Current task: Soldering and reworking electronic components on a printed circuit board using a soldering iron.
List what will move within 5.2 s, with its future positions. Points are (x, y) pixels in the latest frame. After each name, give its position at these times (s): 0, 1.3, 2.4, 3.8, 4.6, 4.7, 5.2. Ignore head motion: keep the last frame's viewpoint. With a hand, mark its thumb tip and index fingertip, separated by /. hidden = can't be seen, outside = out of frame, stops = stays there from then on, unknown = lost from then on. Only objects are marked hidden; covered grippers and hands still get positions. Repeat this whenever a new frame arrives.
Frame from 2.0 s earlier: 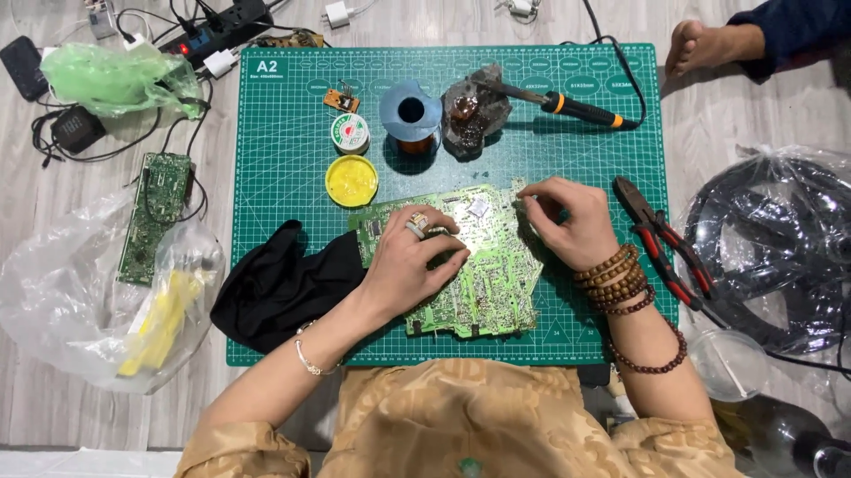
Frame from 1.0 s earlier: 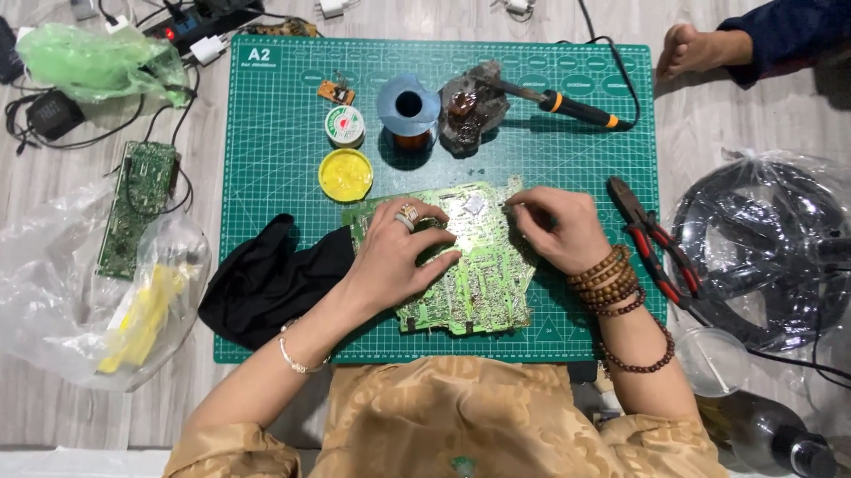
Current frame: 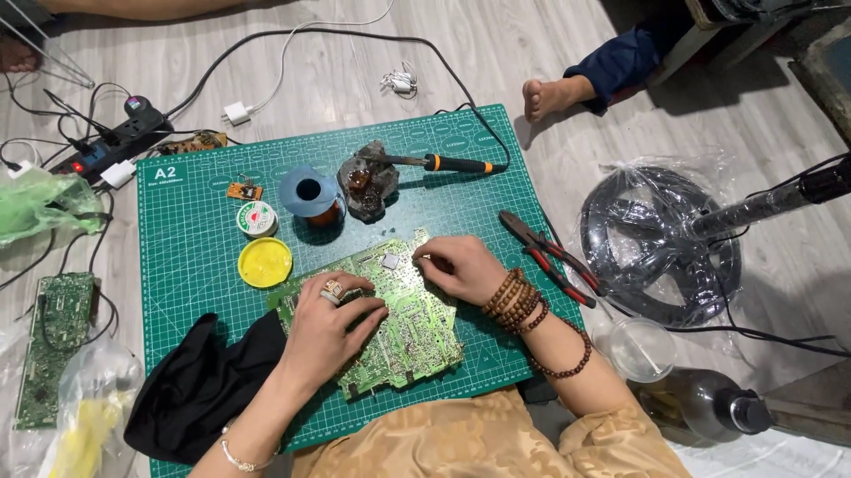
right hand: (422, 261)/(414, 257) (397, 310)/(388, 304) (398, 307)/(398, 305) (398, 312)/(388, 309) (393, 311)/(397, 309) stops

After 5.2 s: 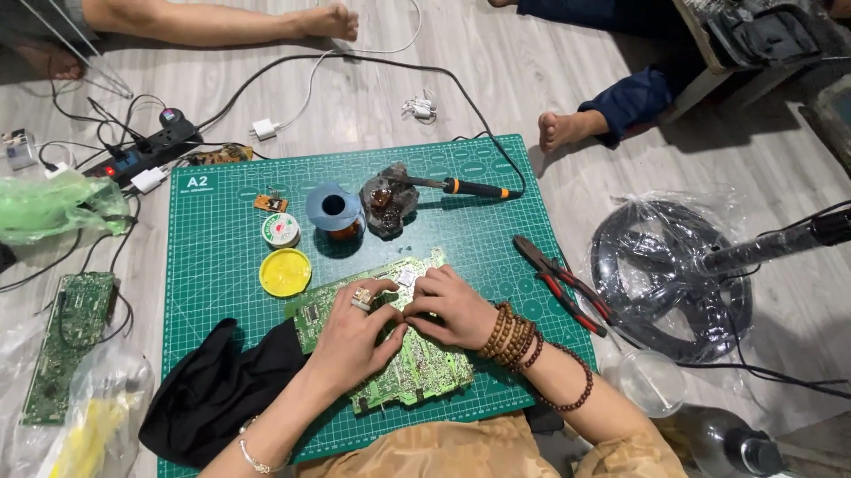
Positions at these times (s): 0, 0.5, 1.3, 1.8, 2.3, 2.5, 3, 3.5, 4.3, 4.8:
left hand: (400, 327)/(395, 324) (400, 327)/(397, 319) (399, 327)/(397, 318) (385, 328)/(384, 317) stops

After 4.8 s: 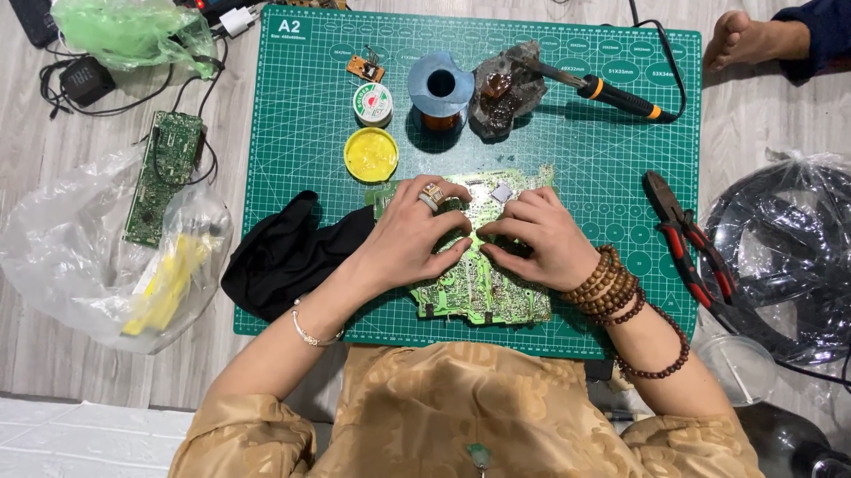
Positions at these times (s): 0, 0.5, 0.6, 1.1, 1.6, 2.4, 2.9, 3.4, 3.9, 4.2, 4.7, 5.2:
large green circuit board: (468, 246) (468, 246) (468, 246) (467, 247) (468, 248) (466, 246) (465, 244) (465, 240) (465, 230) stops
left hand: (465, 241)/(462, 234) (466, 242)/(463, 236) (466, 242)/(463, 236) (466, 243)/(463, 237) (463, 240)/(462, 236) (465, 243)/(464, 235) (465, 242)/(465, 234) (466, 238)/(464, 228) (466, 230)/(466, 221) (466, 224)/(467, 219) stops
right hand: (486, 244)/(482, 232) (487, 241)/(479, 231) (486, 240)/(478, 231) (485, 240)/(479, 232) (483, 246)/(481, 232) (482, 243)/(481, 233) (482, 240)/(480, 231) (486, 236)/(483, 223) (486, 226)/(483, 217) (486, 221)/(484, 213) (487, 216)/(486, 208) (486, 221)/(486, 215)

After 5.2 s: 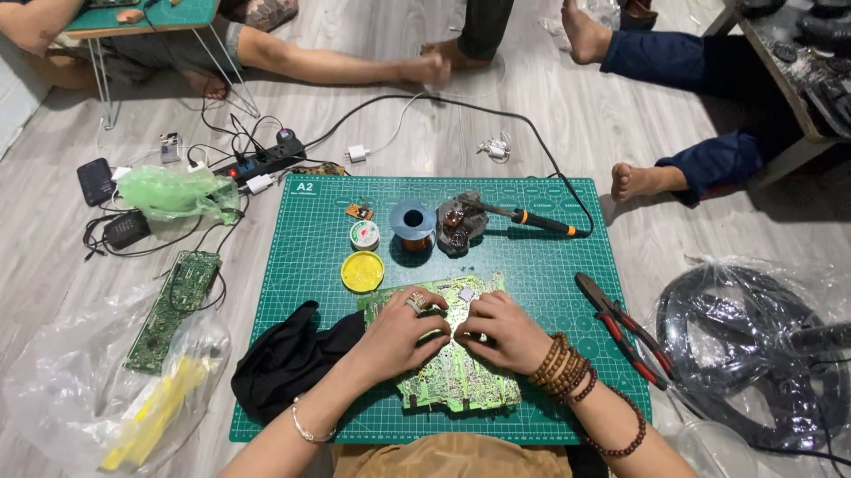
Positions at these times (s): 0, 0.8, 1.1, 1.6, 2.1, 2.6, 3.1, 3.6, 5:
large green circuit board: (445, 343) (443, 342) (441, 341) (442, 338) (443, 334) (443, 335) (442, 335) (442, 336) (441, 324)
left hand: (445, 338)/(444, 336) (447, 340)/(445, 337) (446, 340)/(444, 336) (444, 333)/(441, 332) (444, 328)/(442, 327) (444, 331)/(441, 332) (444, 333)/(440, 332) (445, 332)/(439, 333) (442, 323)/(442, 316)

